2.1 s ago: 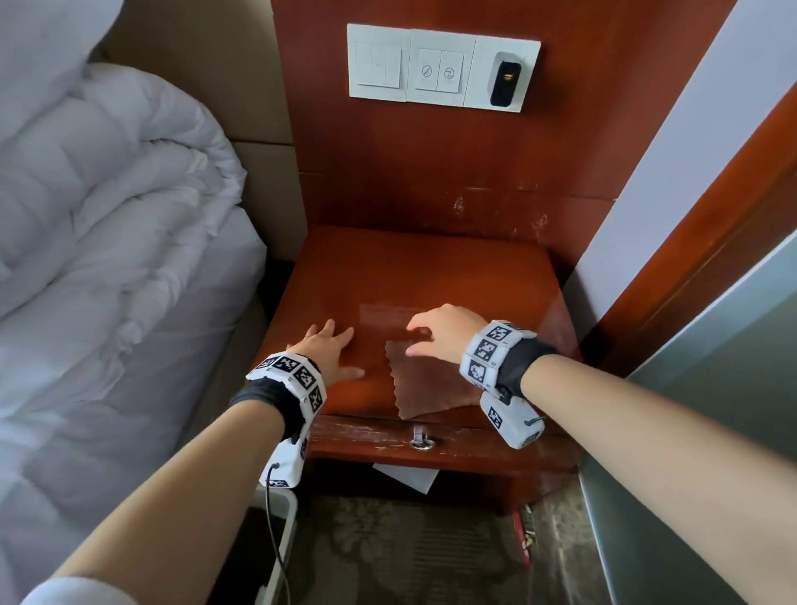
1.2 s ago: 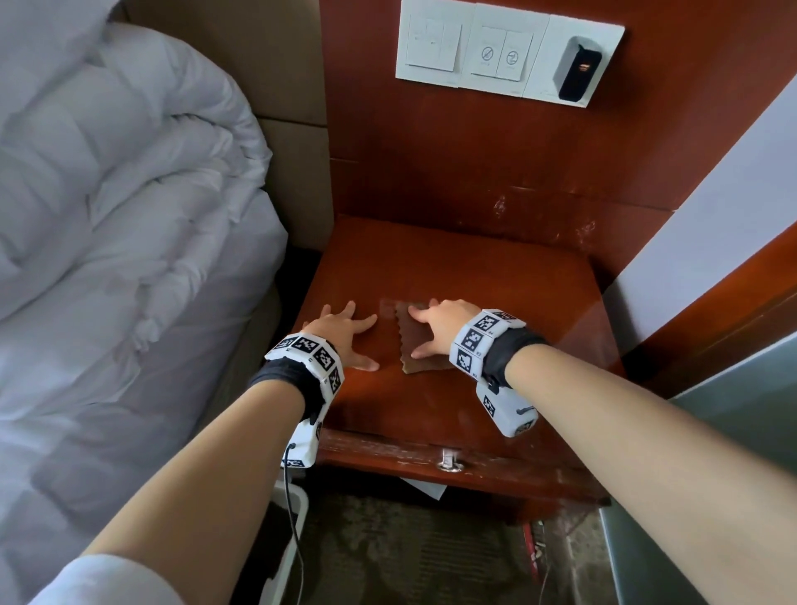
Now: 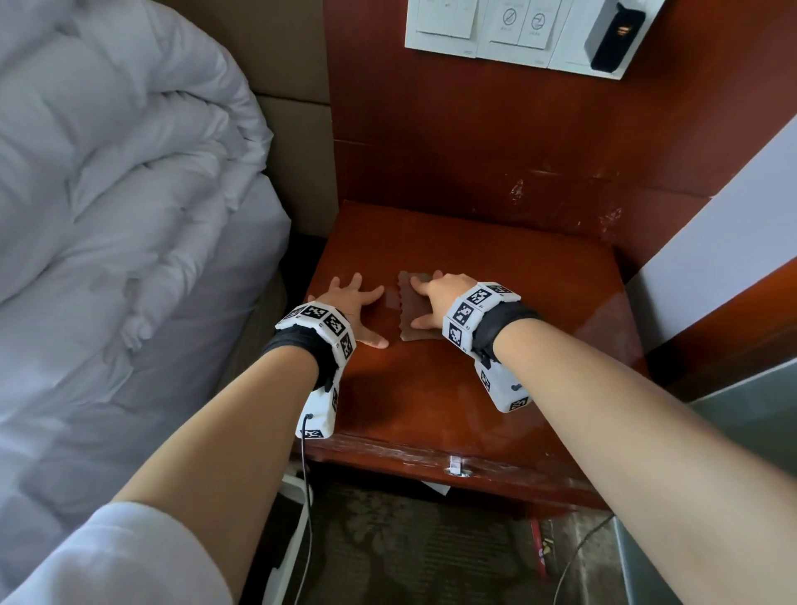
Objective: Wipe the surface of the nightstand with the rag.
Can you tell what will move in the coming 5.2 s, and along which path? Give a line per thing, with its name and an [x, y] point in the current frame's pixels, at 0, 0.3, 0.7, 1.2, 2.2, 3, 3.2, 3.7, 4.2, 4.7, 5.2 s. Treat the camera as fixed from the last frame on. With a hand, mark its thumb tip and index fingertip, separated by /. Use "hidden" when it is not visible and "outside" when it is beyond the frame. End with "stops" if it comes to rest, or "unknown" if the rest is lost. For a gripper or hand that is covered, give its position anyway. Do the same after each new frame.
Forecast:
brown rag: [428, 307] [436, 330] [441, 372] [487, 422] [608, 348] [580, 349] [578, 354] [554, 302] [510, 268] [521, 275] [530, 267]
left hand: [386, 347]/[383, 285] [389, 355]/[378, 293] [391, 384]/[381, 328] [415, 413]/[402, 352] [512, 384]/[506, 308] [511, 375]/[504, 300] [513, 374]/[506, 299] [500, 366]/[496, 295] [424, 333]/[411, 266] stops
right hand: [413, 324]/[412, 275] [418, 349]/[416, 297] [421, 392]/[419, 331] [476, 445]/[463, 370] [585, 363]/[599, 311] [552, 362]/[565, 311] [551, 368]/[561, 317] [536, 316]/[548, 272] [493, 279]/[507, 241] [502, 288]/[514, 248] [513, 276]/[531, 240]

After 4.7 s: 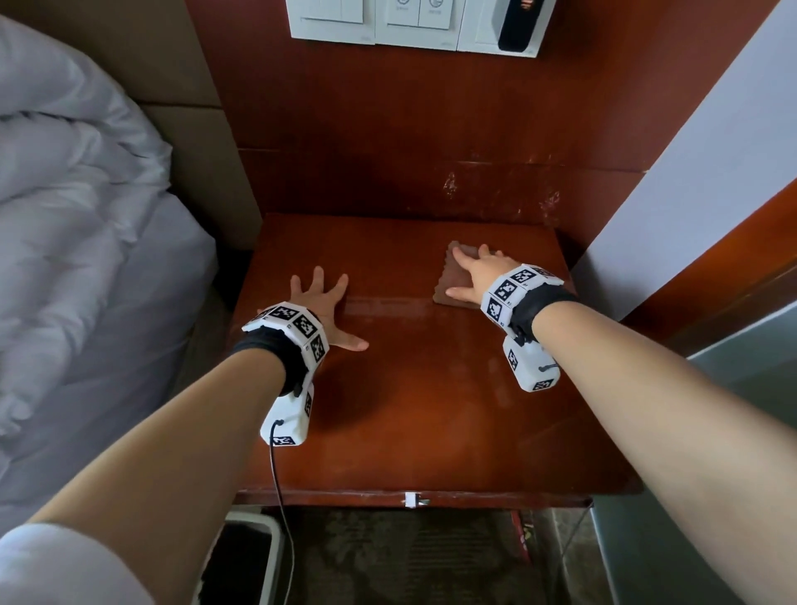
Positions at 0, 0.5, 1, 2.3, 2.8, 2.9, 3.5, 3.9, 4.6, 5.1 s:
brown rag: [464, 274] [473, 264] [462, 317] [407, 281] [377, 310] [378, 315] [500, 341] [523, 327] [515, 340] [471, 271]
left hand: [364, 348]/[344, 275] [366, 348]/[345, 275] [366, 346]/[345, 276] [324, 381]/[308, 302] [301, 394]/[277, 312] [303, 398]/[276, 314] [395, 415]/[373, 324] [424, 413]/[403, 318] [424, 393]/[409, 304] [429, 381]/[411, 294]
right hand: [446, 291]/[455, 245] [457, 277]/[472, 234] [439, 335]/[441, 285] [390, 301]/[396, 252] [359, 332]/[356, 281] [358, 338]/[356, 287] [476, 359]/[479, 305] [501, 342]/[505, 291] [494, 360]/[490, 307] [457, 287]/[461, 244]

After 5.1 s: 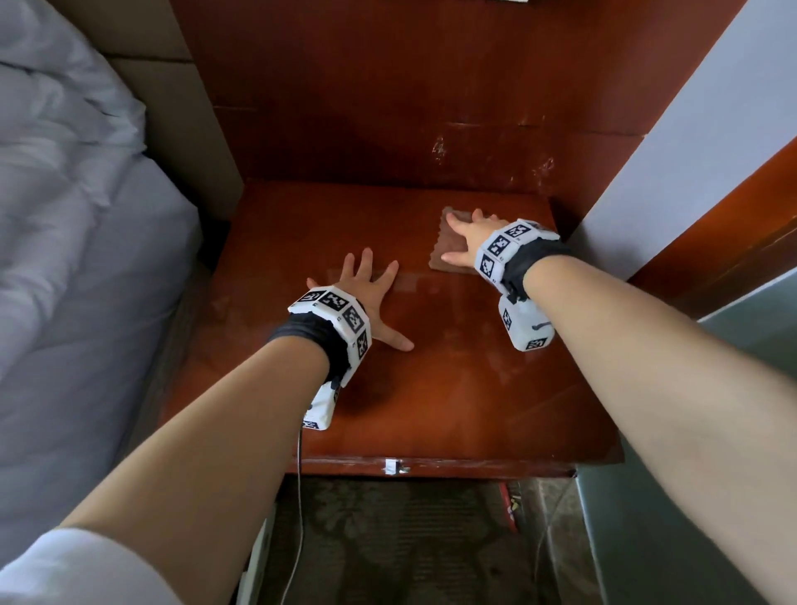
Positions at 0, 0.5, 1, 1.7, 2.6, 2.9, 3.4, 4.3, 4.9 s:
brown rag: [458, 241] [456, 250] [451, 244] [513, 257] [534, 331] [554, 373] [567, 423] [421, 423] [449, 425]
left hand: [411, 351]/[395, 263] [408, 350]/[393, 262] [409, 344]/[395, 257] [407, 338]/[393, 255] [411, 368]/[391, 284] [428, 410]/[409, 318] [427, 434]/[411, 348] [329, 438]/[312, 362] [462, 460]/[485, 395]
right hand: [443, 257]/[448, 213] [440, 266]/[445, 221] [435, 259]/[441, 214] [494, 270]/[505, 225] [512, 346]/[520, 294] [531, 389]/[538, 331] [542, 439]/[550, 377] [389, 445]/[388, 377] [529, 414]/[538, 366]

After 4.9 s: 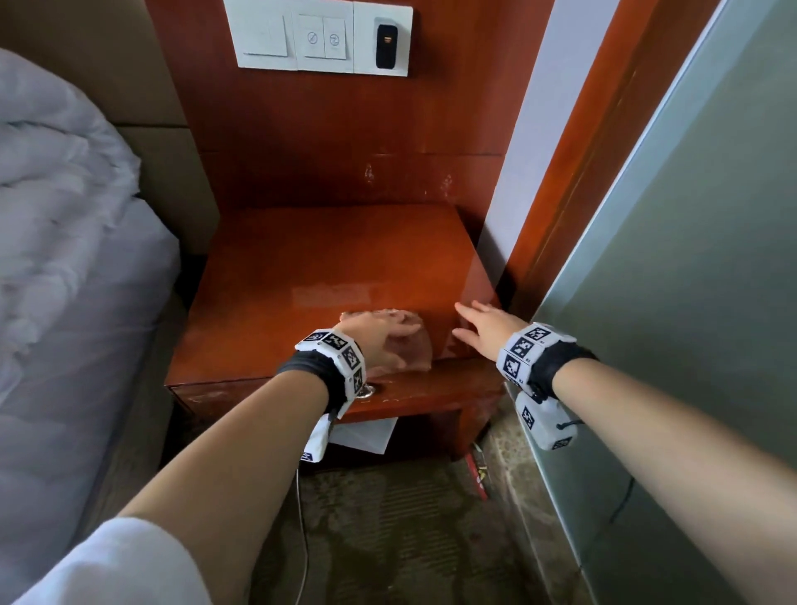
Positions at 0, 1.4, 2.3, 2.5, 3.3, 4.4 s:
brown rag: [396, 341] [203, 313] [229, 242] [237, 244] [328, 263] [453, 325]
left hand: [408, 359]/[420, 318] [235, 332]/[227, 290] [250, 272]/[241, 242] [258, 273]/[251, 245] [314, 288]/[294, 246] [344, 340]/[326, 301]
right hand: [453, 328]/[457, 302] [310, 315]/[313, 271] [308, 306]/[305, 258] [308, 305]/[305, 258] [352, 265]/[346, 237] [450, 334]/[439, 303]

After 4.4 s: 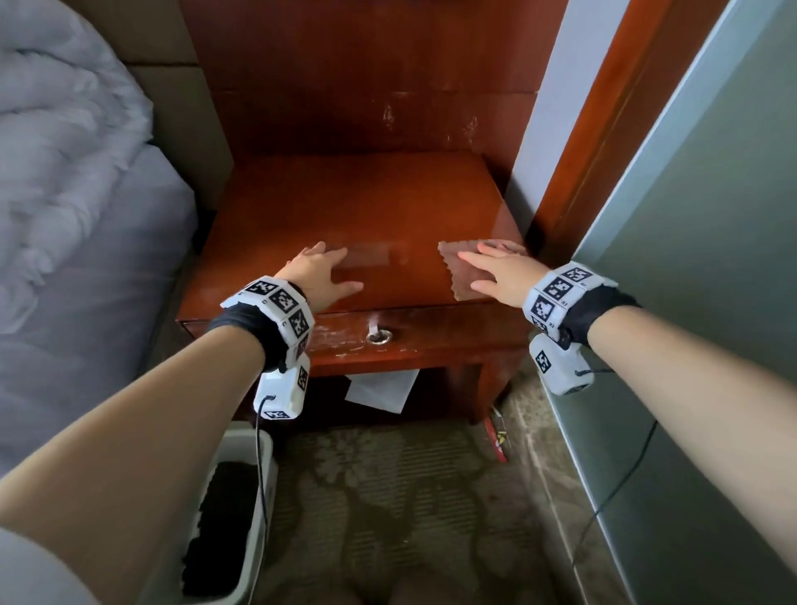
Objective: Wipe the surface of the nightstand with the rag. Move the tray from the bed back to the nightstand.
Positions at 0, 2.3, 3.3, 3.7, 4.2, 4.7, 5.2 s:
brown rag: [477, 267] [503, 295] stops
round dark tray with glass, sign and sachet holder: hidden outside outside [97, 361] [259, 270] [272, 230] [270, 196]
left hand: [360, 281]/[341, 243] outside outside outside [153, 301]/[159, 303] [198, 256]/[193, 263] [210, 222]/[210, 230]
right hand: [473, 280]/[462, 248] outside outside [266, 339]/[269, 320] [354, 275]/[364, 271] [351, 229]/[354, 233] [337, 202]/[347, 209]

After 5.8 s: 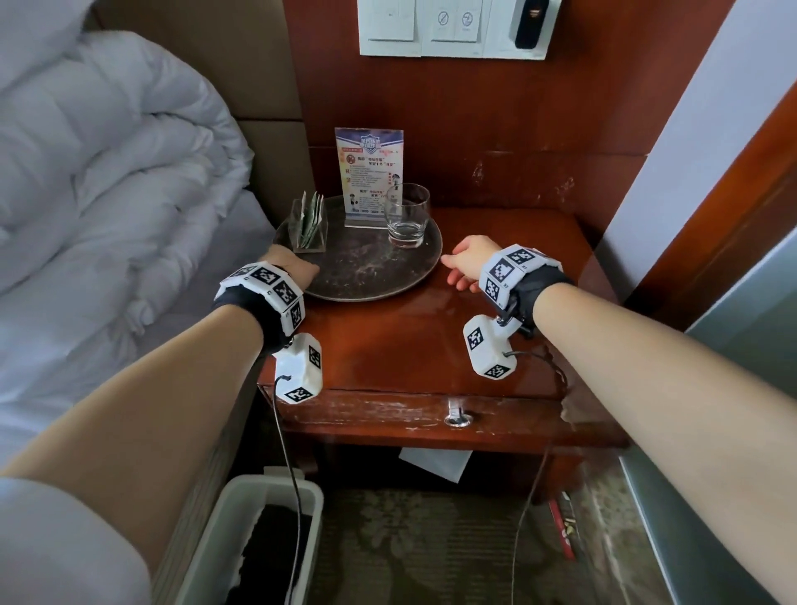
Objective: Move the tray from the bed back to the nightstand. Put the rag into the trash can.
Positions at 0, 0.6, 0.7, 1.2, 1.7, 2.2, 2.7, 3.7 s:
brown rag: [583, 402] [583, 402] [583, 402] [607, 391] [602, 416] [571, 465] [360, 475] [240, 579]
left hand: [321, 269]/[301, 273] [431, 329]/[420, 349] [450, 337]/[441, 355] [559, 375]/[552, 371] [598, 378]/[554, 403] [548, 433]/[551, 432] [337, 471]/[340, 465] [206, 533]/[192, 523]
right hand: [442, 255]/[452, 257] [603, 332]/[603, 343] [630, 356]/[629, 356] [627, 429]/[618, 366] [669, 420]/[627, 397] [612, 498]/[602, 451] [405, 446]/[411, 480] [283, 506]/[281, 519]

